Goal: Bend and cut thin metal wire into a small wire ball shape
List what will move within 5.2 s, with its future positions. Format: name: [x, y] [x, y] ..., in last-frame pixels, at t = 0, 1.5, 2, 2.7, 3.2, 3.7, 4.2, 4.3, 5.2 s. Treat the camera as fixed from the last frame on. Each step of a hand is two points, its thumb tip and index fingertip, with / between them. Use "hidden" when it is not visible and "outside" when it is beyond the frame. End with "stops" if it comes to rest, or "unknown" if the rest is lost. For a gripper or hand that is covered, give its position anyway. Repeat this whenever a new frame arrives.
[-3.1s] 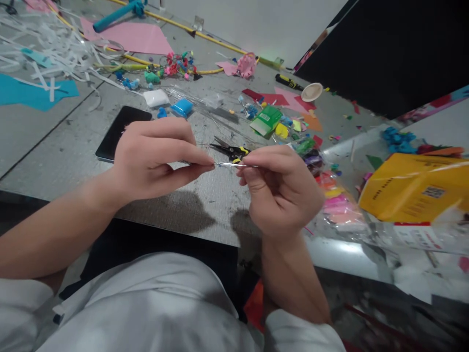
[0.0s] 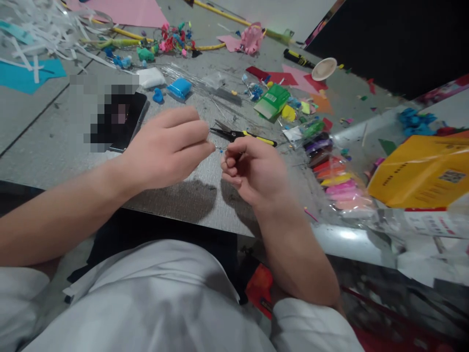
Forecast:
thin silver wire piece: [218, 150] [217, 151] [217, 150] [218, 152] [217, 150] [217, 161] [215, 153] stops
left hand: [217, 143]/[197, 153] [204, 151]/[206, 154] [215, 151]/[210, 147] [212, 155]/[211, 147] [212, 151]/[207, 152] [216, 159]/[206, 165] [214, 149]/[205, 158] [214, 147]/[204, 157] [215, 148]/[209, 156]
right hand: [220, 144]/[234, 156] [231, 157]/[222, 164] [237, 157]/[238, 163] [234, 157]/[235, 165] [237, 159]/[235, 155] [242, 168]/[236, 176] [236, 149]/[250, 163] [234, 147]/[244, 163] [256, 152]/[252, 163]

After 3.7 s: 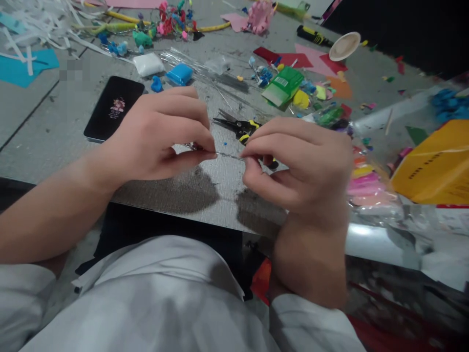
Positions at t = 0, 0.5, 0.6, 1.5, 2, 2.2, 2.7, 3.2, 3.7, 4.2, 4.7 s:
thin silver wire piece: [220, 154] [218, 145] [217, 143] [218, 142] [216, 138] [216, 137] [217, 142] [217, 139] [215, 135] stops
left hand: [218, 151]/[208, 158] [216, 140]/[206, 151] [216, 137]/[206, 150] [217, 139]/[211, 148] [214, 132]/[204, 144] [215, 133]/[205, 144] [218, 147]/[208, 145] [228, 152]/[204, 144] [227, 154]/[201, 143] [226, 151]/[202, 146] [227, 154]/[206, 142]
right hand: [248, 160]/[241, 170] [241, 139]/[257, 155] [239, 136]/[250, 155] [264, 141]/[260, 155] [254, 142]/[259, 162] [246, 137]/[259, 158] [249, 150]/[254, 159] [243, 146]/[255, 154] [242, 129]/[246, 145] [240, 125]/[244, 145] [247, 132]/[245, 147]

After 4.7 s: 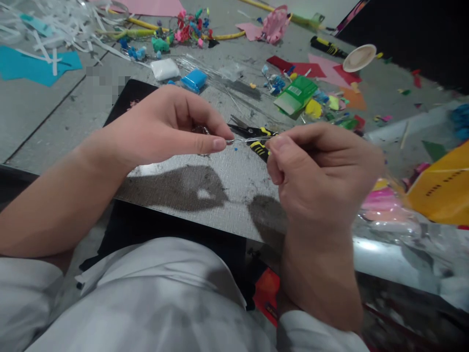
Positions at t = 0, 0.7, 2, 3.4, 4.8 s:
left hand: [245, 161]/[221, 147] [230, 153]/[222, 147] [234, 166]/[224, 149] [223, 153]/[214, 150] [221, 143]/[225, 147]
right hand: [265, 140]/[262, 154] [264, 126]/[261, 154] [254, 141]/[259, 144] [231, 140]/[244, 151] [239, 149]/[239, 156]

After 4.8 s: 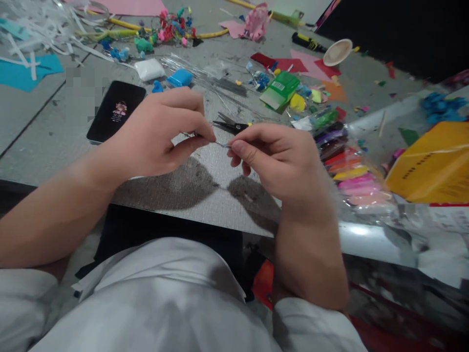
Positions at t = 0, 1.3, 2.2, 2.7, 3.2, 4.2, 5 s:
thin silver wire piece: [218, 144] [218, 146] [216, 136] [218, 129] [218, 132] stops
left hand: [208, 140]/[212, 144] [198, 127]/[213, 140] [198, 128]/[212, 131] [206, 130]/[207, 129] [206, 130]/[212, 135] [203, 134]/[208, 143] [208, 136]/[203, 141]
right hand: [226, 145]/[226, 152] [214, 149]/[231, 166] [223, 148]/[229, 145] [233, 140]/[227, 147] [237, 138]/[215, 141] [229, 135]/[221, 140] [227, 133]/[227, 136]

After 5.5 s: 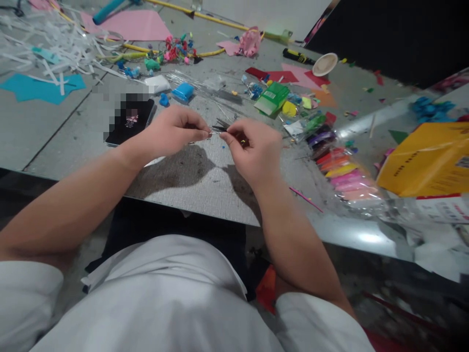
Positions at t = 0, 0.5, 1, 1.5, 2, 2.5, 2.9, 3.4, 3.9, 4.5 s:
thin silver wire piece: [213, 133] [212, 131] [216, 133] [216, 131] [217, 130] [215, 139] [213, 149] [219, 132] [220, 129] [215, 136]
left hand: [207, 136]/[206, 140] [213, 134]/[204, 136] [216, 139]/[204, 140] [221, 135]/[205, 140] [226, 126]/[209, 135] [232, 135]/[210, 146] [230, 149]/[204, 152] [226, 133]/[212, 139] [220, 130]/[212, 139] [228, 134]/[207, 140]
right hand: [220, 132]/[221, 136] [218, 129]/[219, 127] [220, 126]/[218, 131] [217, 122]/[222, 129] [214, 121]/[221, 130] [220, 140]/[212, 137] [213, 146]/[206, 150] [215, 123]/[215, 131] [214, 127]/[221, 132] [209, 133]/[218, 137]

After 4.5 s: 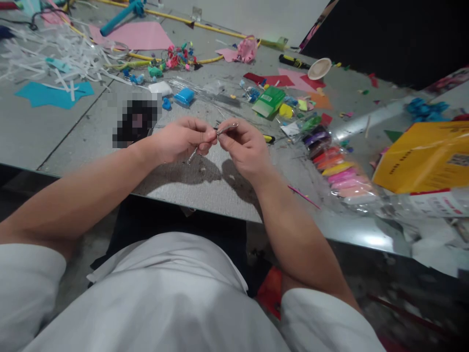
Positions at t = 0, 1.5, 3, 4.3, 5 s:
thin silver wire piece: [215, 137] [214, 138] [212, 130] [208, 131] [205, 130]
left hand: [227, 134]/[207, 141] [217, 144]/[206, 148] [204, 132]/[198, 116] [210, 132]/[193, 127] [203, 138]/[190, 122]
right hand: [209, 134]/[217, 137] [216, 141]/[221, 144] [227, 133]/[222, 134] [215, 133]/[229, 133] [230, 121]/[229, 129]

